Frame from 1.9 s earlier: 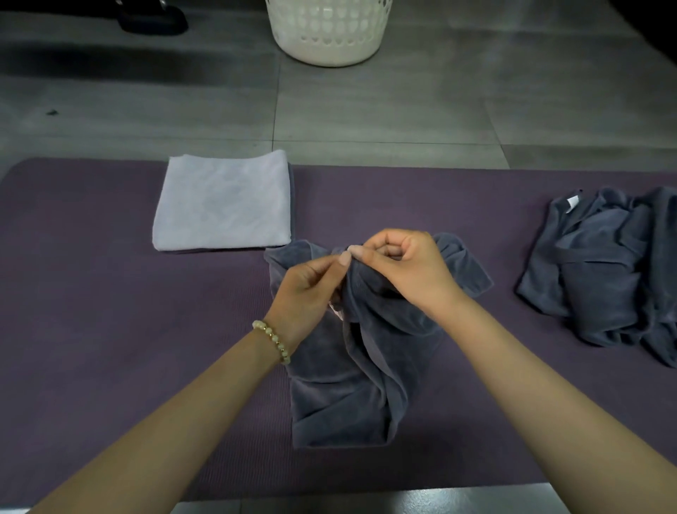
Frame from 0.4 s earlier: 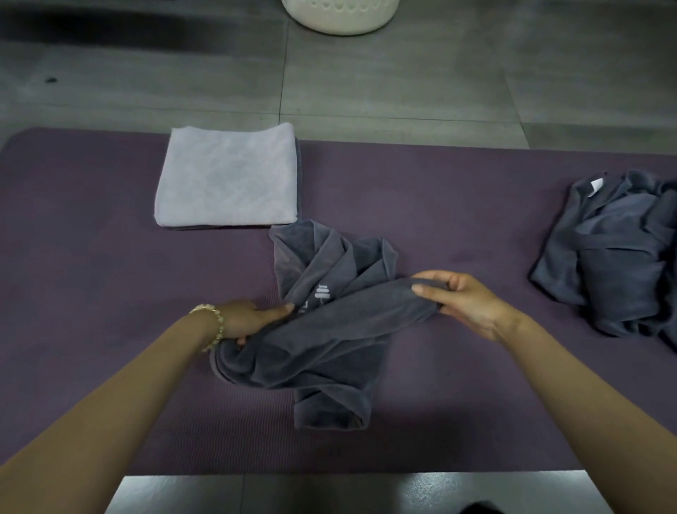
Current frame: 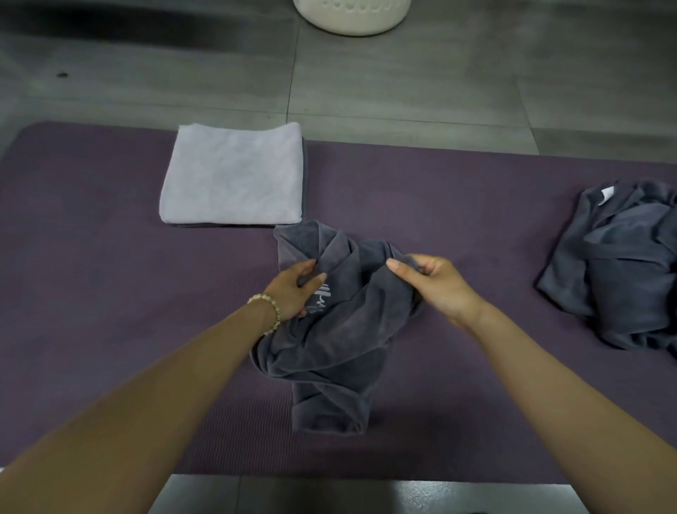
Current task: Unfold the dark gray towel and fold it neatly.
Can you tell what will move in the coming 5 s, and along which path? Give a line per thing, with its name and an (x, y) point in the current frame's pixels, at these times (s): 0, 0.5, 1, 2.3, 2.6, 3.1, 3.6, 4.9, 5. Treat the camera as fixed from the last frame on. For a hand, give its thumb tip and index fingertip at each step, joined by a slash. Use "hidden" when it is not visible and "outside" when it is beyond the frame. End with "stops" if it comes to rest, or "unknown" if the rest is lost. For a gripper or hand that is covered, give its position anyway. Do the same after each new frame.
dark gray towel with white logo: (338, 329) (336, 340) (331, 334) (347, 280) hidden hidden hidden (428, 263) (420, 265)
left hand: (325, 273)/(316, 258) (334, 278)/(341, 322) (304, 268)/(299, 278) (292, 117)/(283, 181) unknown
right hand: (389, 264)/(382, 271) (327, 274)/(334, 288) (342, 282)/(341, 290) (473, 153)/(465, 159) unknown

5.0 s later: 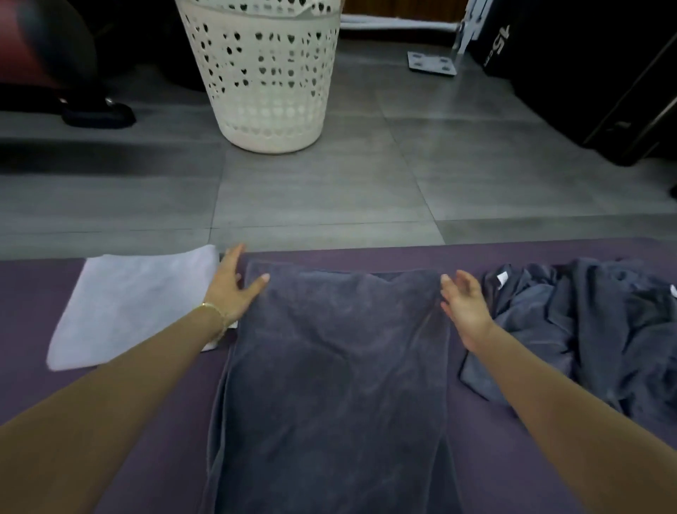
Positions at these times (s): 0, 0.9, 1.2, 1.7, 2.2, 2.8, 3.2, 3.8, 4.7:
dark gray towel with white logo: (338, 382) (331, 424) (332, 424) (326, 437) (329, 429) (331, 439) (338, 377) (339, 350) (324, 456)
left hand: (267, 275)/(248, 246) (217, 507)/outside outside (183, 465)/(196, 482) (201, 491)/(182, 487) (207, 505)/(220, 484) (212, 351)/(221, 344) (242, 375)/(216, 384) (218, 510)/(211, 482)
right hand: (441, 278)/(450, 271) (416, 474)/(442, 441) outside (457, 507)/outside (441, 509)/(461, 503) outside/(455, 481) (470, 375)/(461, 370) (420, 389)/(434, 390) (437, 502)/(433, 498)

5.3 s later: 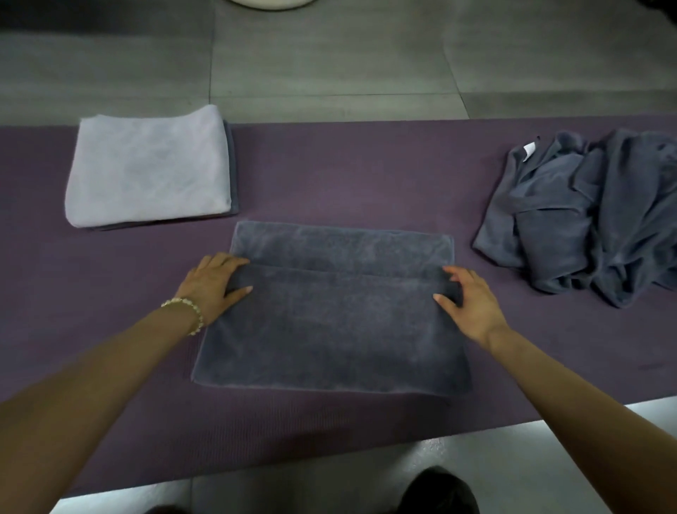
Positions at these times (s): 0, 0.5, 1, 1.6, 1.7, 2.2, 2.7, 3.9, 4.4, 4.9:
dark gray towel with white logo: (338, 309) (339, 293) (340, 292) (343, 292) (343, 292) (342, 293) (337, 294) (383, 291) (380, 294) (407, 296)
left hand: (250, 288)/(246, 261) (224, 221)/(228, 236) (240, 246)/(231, 253) (216, 298)/(219, 318) (215, 299)/(214, 322) (246, 300)/(227, 294) (230, 300)/(227, 302) (373, 268)/(381, 251) (360, 302)/(349, 262) (395, 284)/(378, 245)
right hand: (435, 297)/(443, 275) (466, 241)/(464, 248) (443, 255)/(450, 267) (449, 314)/(459, 337) (452, 316)/(465, 339) (394, 314)/(400, 283) (382, 319)/(390, 284) (445, 285)/(413, 295) (394, 271)/(396, 283) (454, 300)/(461, 317)

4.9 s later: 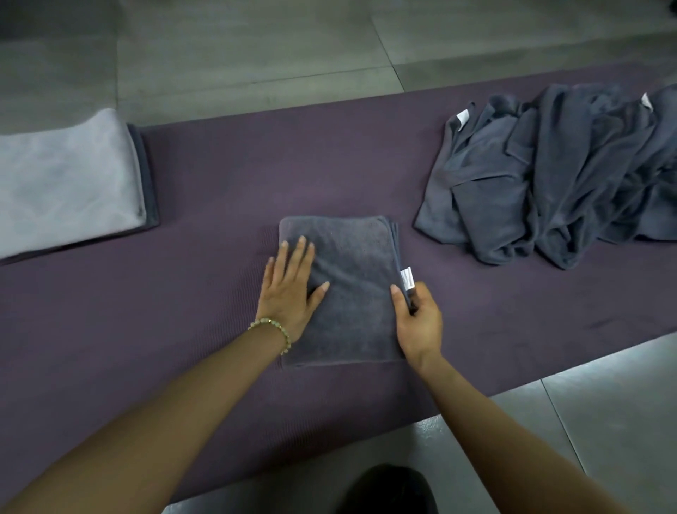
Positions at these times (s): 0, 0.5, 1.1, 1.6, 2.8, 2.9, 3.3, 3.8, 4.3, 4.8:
dark gray towel with white logo: (344, 290) (343, 293) (256, 305) (249, 313) (68, 183) (65, 178) (71, 177) stops
dark gray towel with CHARS logo: (569, 175) (569, 175) (569, 175) (569, 175) (569, 175) (569, 175) (569, 175) (569, 175) (561, 169) (411, 205)
left hand: (329, 279)/(309, 240) (326, 230)/(314, 236) (176, 341)/(206, 321) (114, 297)/(84, 274) (26, 313)/(24, 297) (27, 312)/(24, 297) (97, 285)/(91, 269) (308, 239)/(298, 217) (414, 212)/(406, 218) (344, 189)/(335, 214)
right hand: (395, 287)/(403, 304) (364, 315)/(378, 312) (327, 249)/(316, 259) (256, 322)/(261, 314) (73, 205)/(108, 192) (77, 188)/(99, 171) (176, 213)/(191, 189) (415, 241)/(428, 204) (508, 191)/(510, 199) (383, 219)/(382, 221)

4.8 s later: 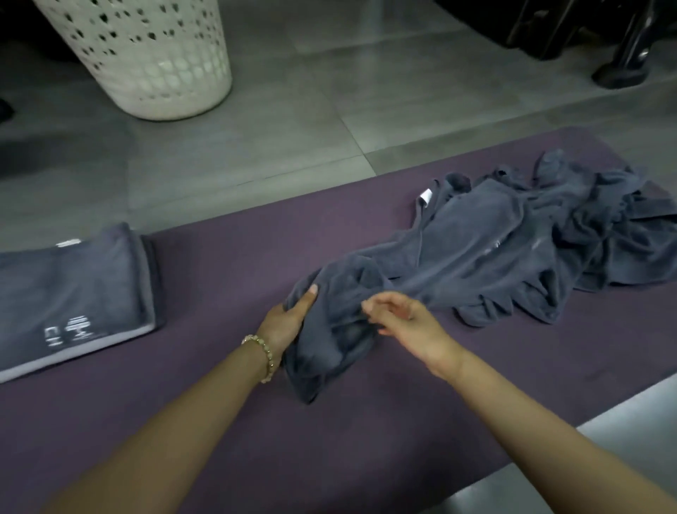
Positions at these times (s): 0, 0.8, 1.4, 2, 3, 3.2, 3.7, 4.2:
dark gray towel with CHARS logo: (391, 281) hidden hidden hidden (158, 417) (158, 417) (139, 393) (166, 388)

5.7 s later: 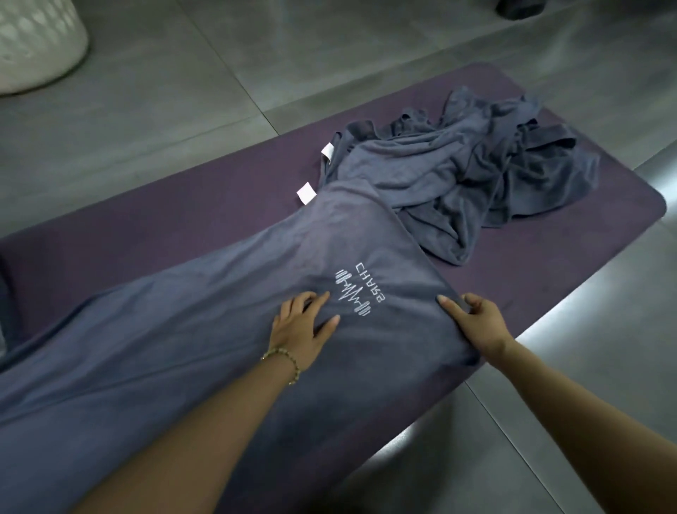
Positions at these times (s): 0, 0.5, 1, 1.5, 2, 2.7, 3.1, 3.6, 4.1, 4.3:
dark gray towel with CHARS logo: (212, 355) (237, 367) (237, 367) (173, 383) (101, 398) (159, 413) (154, 417) (174, 407) (246, 369) (285, 359)
left hand: (337, 317)/(327, 291) (149, 348)/(140, 326) outside outside outside outside outside outside outside outside
right hand: (438, 298)/(449, 312) (246, 317)/(258, 272) outside outside outside outside outside outside outside (121, 348)/(128, 358)

